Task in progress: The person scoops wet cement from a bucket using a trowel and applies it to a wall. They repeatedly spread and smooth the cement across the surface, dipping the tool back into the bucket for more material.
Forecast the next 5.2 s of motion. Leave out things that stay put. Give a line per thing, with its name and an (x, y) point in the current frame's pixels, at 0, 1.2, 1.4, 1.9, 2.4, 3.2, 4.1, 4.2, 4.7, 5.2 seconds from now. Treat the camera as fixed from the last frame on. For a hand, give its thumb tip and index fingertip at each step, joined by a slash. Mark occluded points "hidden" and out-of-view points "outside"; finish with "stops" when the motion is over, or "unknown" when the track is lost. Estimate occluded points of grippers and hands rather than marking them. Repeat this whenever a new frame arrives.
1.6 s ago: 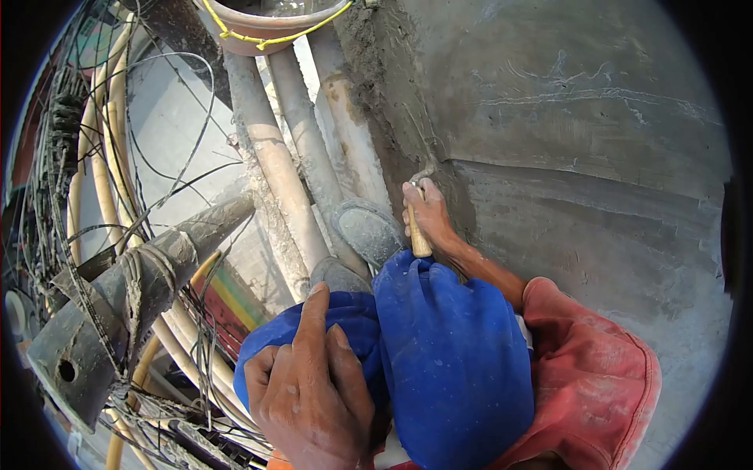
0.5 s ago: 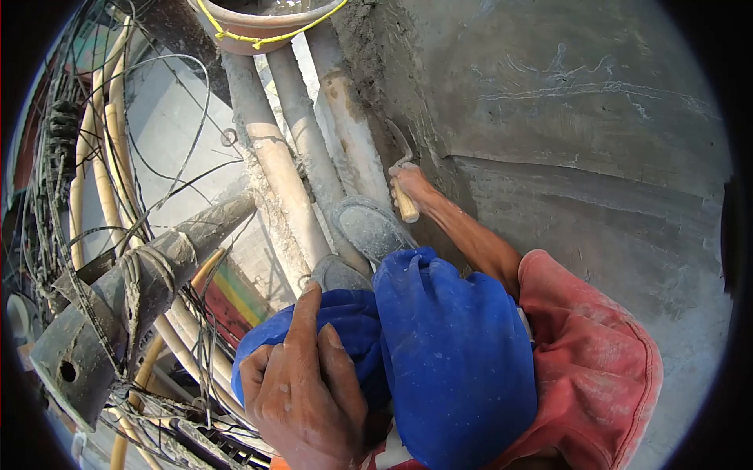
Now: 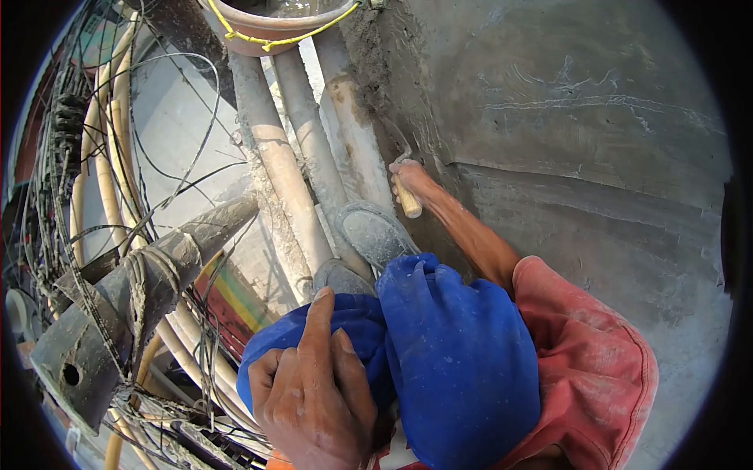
wooden-handled trowel: (400, 159) (393, 123) (399, 112) outside outside (408, 72) (392, 106) (394, 110) (381, 101) (381, 83)
right hand: (388, 164)/(392, 170) (381, 124)/(382, 132) (387, 116)/(388, 125) outside outside (394, 89)/(407, 84) (379, 111)/(380, 119) (381, 116)/(384, 121) (373, 102)/(372, 113) (372, 85)/(371, 94)

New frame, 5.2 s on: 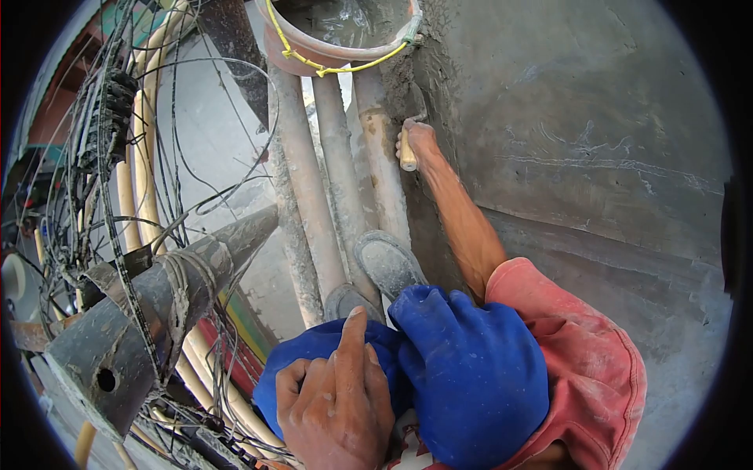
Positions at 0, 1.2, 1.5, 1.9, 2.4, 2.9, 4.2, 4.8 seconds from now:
wooden-handled trowel: (412, 120) (413, 118) (418, 122) (412, 120) (426, 102) (415, 97) (429, 128) (454, 129)
left hand: (360, 356)/(353, 313) (367, 352)/(358, 307) (366, 351)/(359, 312) (370, 352)/(363, 311) (370, 352)/(364, 312) (369, 352)/(362, 314) (369, 364)/(365, 325) (372, 362)/(366, 320)
right hand: (404, 121)/(401, 129) (400, 118)/(401, 129) (411, 123)/(410, 134) (406, 121)/(404, 130) (418, 100)/(415, 111) (405, 92)/(404, 105) (422, 127)/(419, 140) (446, 131)/(441, 145)

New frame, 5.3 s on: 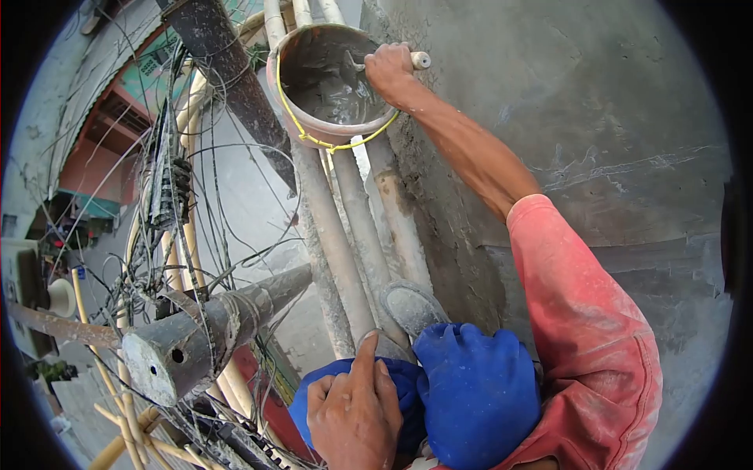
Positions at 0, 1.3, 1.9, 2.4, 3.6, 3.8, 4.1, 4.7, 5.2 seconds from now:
wooden-handled trowel: (367, 67) (363, 89) (385, 96) (380, 114) (439, 147) (439, 148) (432, 137) (414, 116) (421, 153)
left hand: (376, 370)/(369, 339) (383, 360)/(378, 328) (386, 364)/(383, 332) (381, 366)/(376, 335) (378, 368)/(376, 338) (381, 367)/(376, 336) (383, 364)/(376, 330) (377, 354)/(371, 323) (378, 359)/(372, 325)
right hand: (374, 68)/(377, 70) (382, 106)/(372, 87) (394, 115)/(395, 97) (382, 129)/(392, 112) (429, 159)/(442, 152) (429, 159)/(441, 154) (420, 142)/(430, 140) (404, 114)/(409, 114) (410, 155)/(418, 154)

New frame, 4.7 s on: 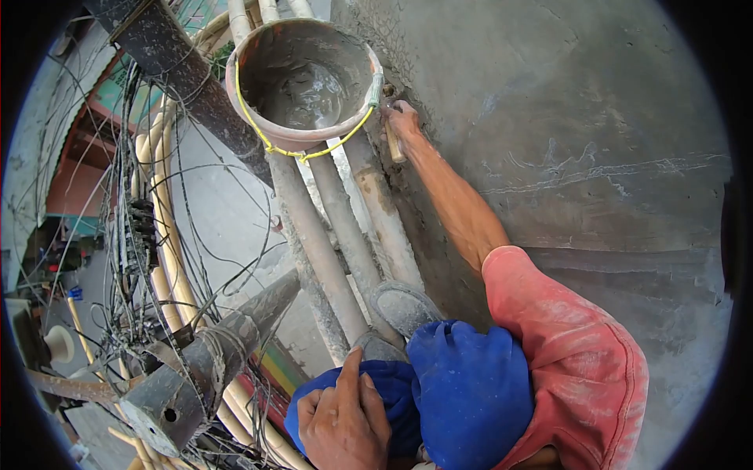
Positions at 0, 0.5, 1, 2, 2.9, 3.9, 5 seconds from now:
wooden-handled trowel: (391, 108) (401, 146) (393, 150) (399, 154) (388, 134) (398, 154) (385, 136)
right hand: (379, 107)/(386, 106) (390, 151)/(398, 148) (384, 152)/(387, 154) (390, 158)/(392, 163) (378, 132)/(379, 141) (389, 159)/(392, 165) (379, 139)/(380, 145)

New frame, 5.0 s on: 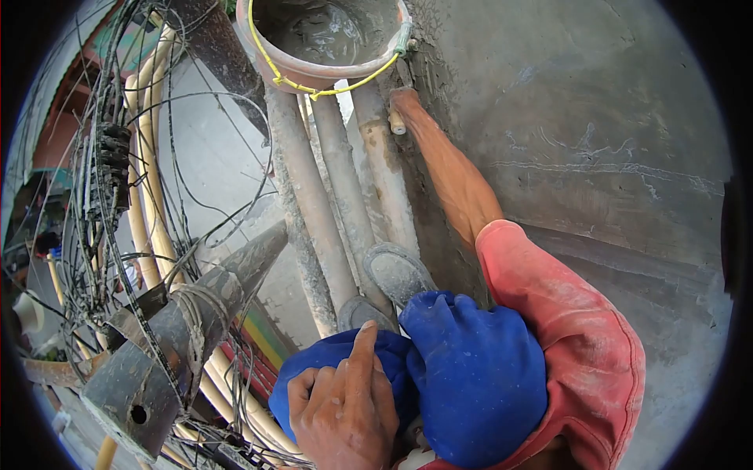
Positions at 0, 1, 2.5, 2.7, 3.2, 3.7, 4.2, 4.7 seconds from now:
wooden-handled trowel: (397, 92) (404, 100) (404, 91) (409, 101) (416, 127) (413, 128) (415, 112) (398, 91)
left hand: (372, 364)/(373, 329) (374, 369)/(374, 331) (369, 373)/(367, 339) (370, 378)/(368, 343) (377, 379)/(374, 342) (381, 378)/(379, 340) (375, 377)/(375, 342) (380, 369)/(377, 334)
right hand: (390, 93)/(390, 100) (395, 105)/(397, 110) (392, 95)/(397, 98) (398, 104)/(401, 109) (407, 132)/(415, 131) (403, 136)/(411, 135) (402, 116)/(411, 118) (385, 100)/(392, 102)

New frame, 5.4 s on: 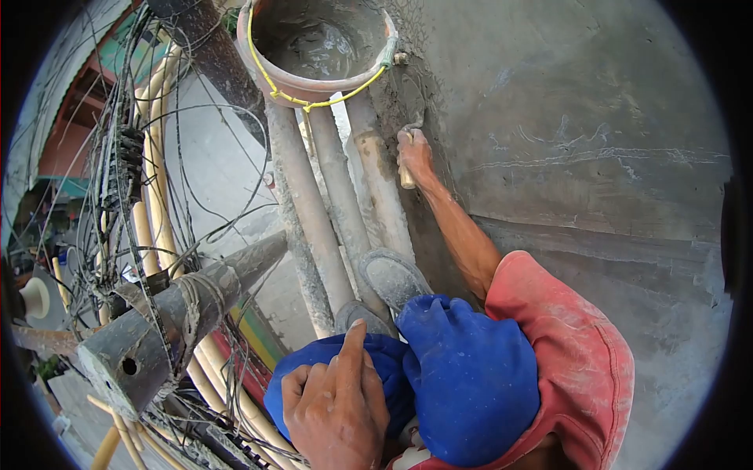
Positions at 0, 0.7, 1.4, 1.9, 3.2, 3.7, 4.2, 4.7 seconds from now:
wooden-handled trowel: (409, 127) (406, 109) (404, 96) (415, 105) (405, 127) (422, 141) (427, 162) (417, 149)
right hand: (401, 132)/(404, 135) (395, 112)/(399, 119) (394, 100)/(402, 104) (404, 111)/(412, 114) (395, 132)/(403, 134) (413, 145)/(421, 147) (415, 166)/(418, 168) (406, 156)/(416, 156)

